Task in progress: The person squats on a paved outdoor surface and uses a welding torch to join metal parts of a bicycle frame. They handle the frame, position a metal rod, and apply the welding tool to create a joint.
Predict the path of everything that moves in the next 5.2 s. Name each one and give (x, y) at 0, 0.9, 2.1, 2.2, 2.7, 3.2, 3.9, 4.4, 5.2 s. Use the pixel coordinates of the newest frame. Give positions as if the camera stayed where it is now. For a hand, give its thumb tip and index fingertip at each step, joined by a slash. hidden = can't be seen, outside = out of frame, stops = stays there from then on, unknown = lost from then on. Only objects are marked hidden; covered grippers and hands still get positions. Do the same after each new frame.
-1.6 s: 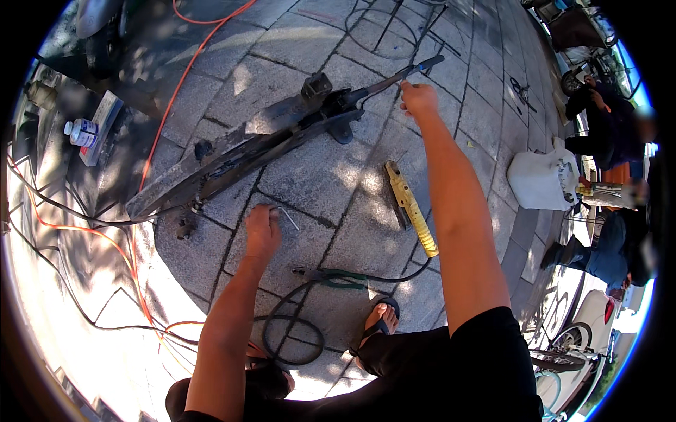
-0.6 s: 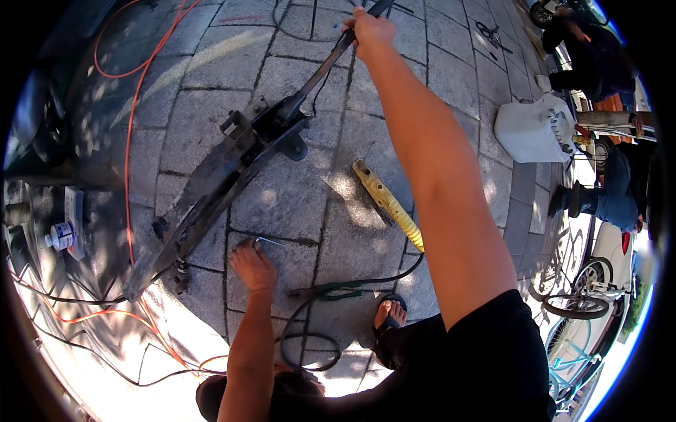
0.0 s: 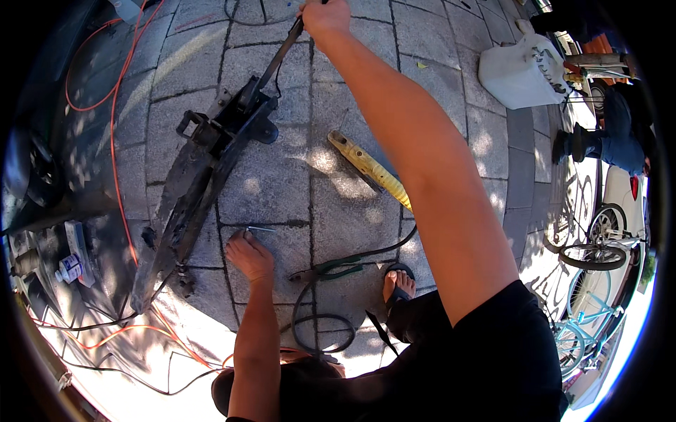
curved metal handle with black grip: (296, 30) (311, 28) (329, 25) (332, 25) (339, 22) (338, 16) (333, 15) (313, 9) (336, 20)
left hand: (249, 235)/(244, 232) (251, 235)/(244, 230) (265, 234)/(254, 227) (265, 234)/(255, 227) (266, 231)/(258, 227) (267, 233)/(258, 226) (265, 232)/(256, 226) stops
right hand: outside/(315, 6) outside/(320, 5) outside/(348, 6) outside/(348, 7) outside/(354, 1) outside outside outside outside

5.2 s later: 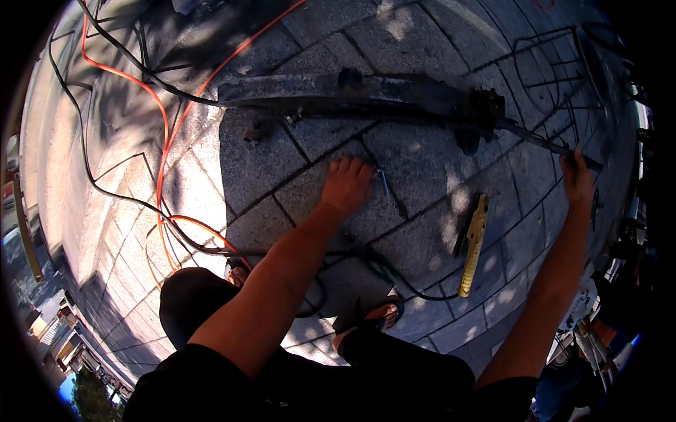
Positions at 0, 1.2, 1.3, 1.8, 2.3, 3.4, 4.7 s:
curved metal handle with black grip: (551, 147) (556, 135) (553, 132) (553, 141) (553, 139) (524, 182) (402, 200)
small L-shaped metal rod: (383, 180) (383, 180) (383, 180) (383, 180) (383, 180) (356, 159) (365, 112)
left hand: (372, 178)/(369, 169) (371, 180)/(369, 172) (370, 180)/(368, 172) (369, 182)/(370, 171) (367, 183)/(367, 170) (346, 154)/(344, 156) (349, 110)/(357, 120)
right hand: (577, 149)/(572, 150) (571, 136)/(569, 141) (569, 132)/(566, 138) (567, 146)/(563, 141) (568, 142)/(562, 135) (533, 183)/(530, 180) (390, 283)/(395, 275)

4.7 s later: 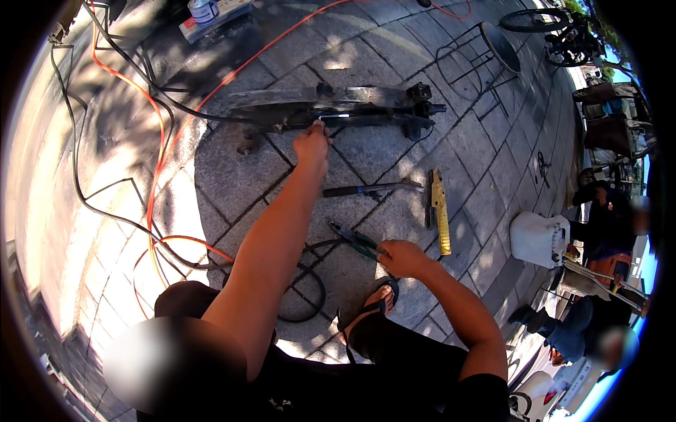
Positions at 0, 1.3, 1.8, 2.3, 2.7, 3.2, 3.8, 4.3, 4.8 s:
right hand: (381, 258)/(382, 253) (386, 249)/(385, 245) (386, 246)/(385, 243) (387, 246)/(386, 243) (389, 246)/(387, 243) (390, 248)/(388, 246) (390, 248)/(387, 246) (391, 248)/(388, 246) (437, 230)/(438, 231)

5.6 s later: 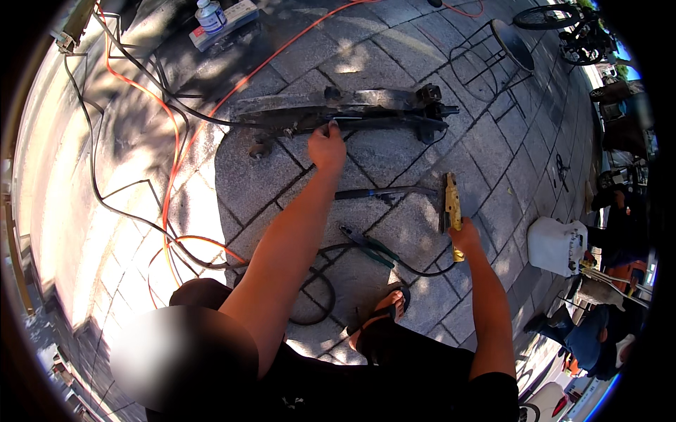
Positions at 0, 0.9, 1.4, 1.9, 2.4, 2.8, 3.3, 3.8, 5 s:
yellow welding electrode holder: (453, 212) (470, 211) (442, 209) (437, 210) (438, 207) (434, 191) (406, 165) (403, 165) (401, 170)
right hand: (449, 230)/(461, 222) (460, 241)/(467, 232) (440, 240)/(449, 225) (436, 241)/(445, 226) (436, 240)/(445, 227) (432, 225)/(438, 214) (406, 196)/(415, 191) (397, 186)/(402, 191) (397, 185)/(395, 193)

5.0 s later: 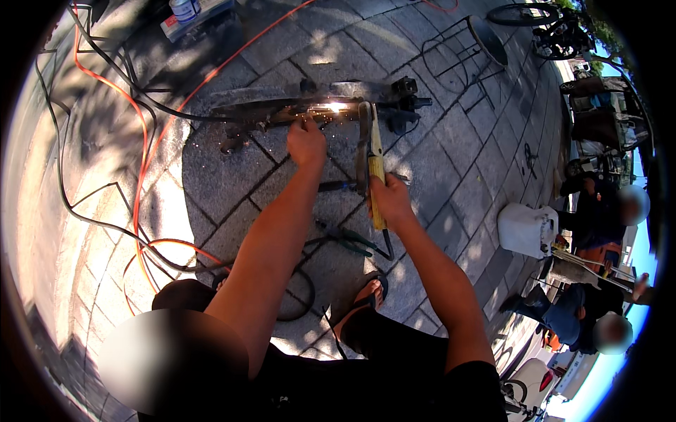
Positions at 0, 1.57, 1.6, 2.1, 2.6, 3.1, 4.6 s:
yellow welding electrode holder: (375, 161) (411, 198) (411, 199) (405, 198) (399, 188) (396, 187) (389, 179)
left hand: (309, 117)/(308, 123) (306, 148)/(311, 158) (304, 144)/(309, 155) (302, 115)/(301, 125) (302, 115)/(306, 123) (301, 114)/(305, 119) (308, 114)/(311, 120)
right hand: (371, 176)/(369, 184) (407, 212)/(403, 217) (408, 212)/(404, 217) (402, 213)/(398, 218) (396, 202)/(392, 207) (393, 201)/(389, 206) (387, 194)/(381, 199)

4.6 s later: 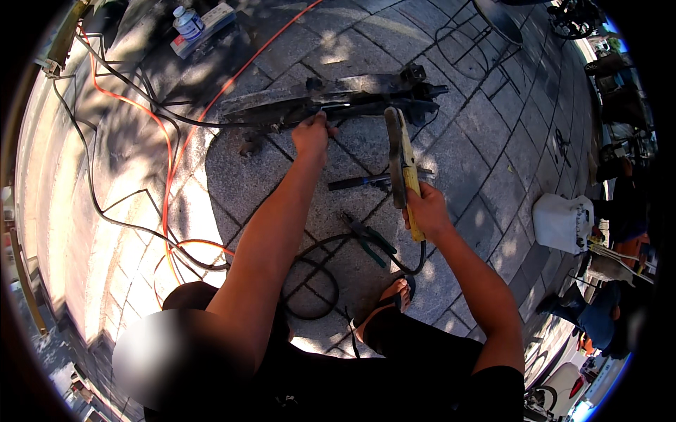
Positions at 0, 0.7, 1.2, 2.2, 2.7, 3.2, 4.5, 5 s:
yellow welding electrode holder: (408, 172) (403, 159) (398, 156) (392, 153) stops
right hand: (406, 187)/(401, 193) (401, 174)/(398, 183) (395, 171)/(393, 176) (387, 168)/(388, 176) stops

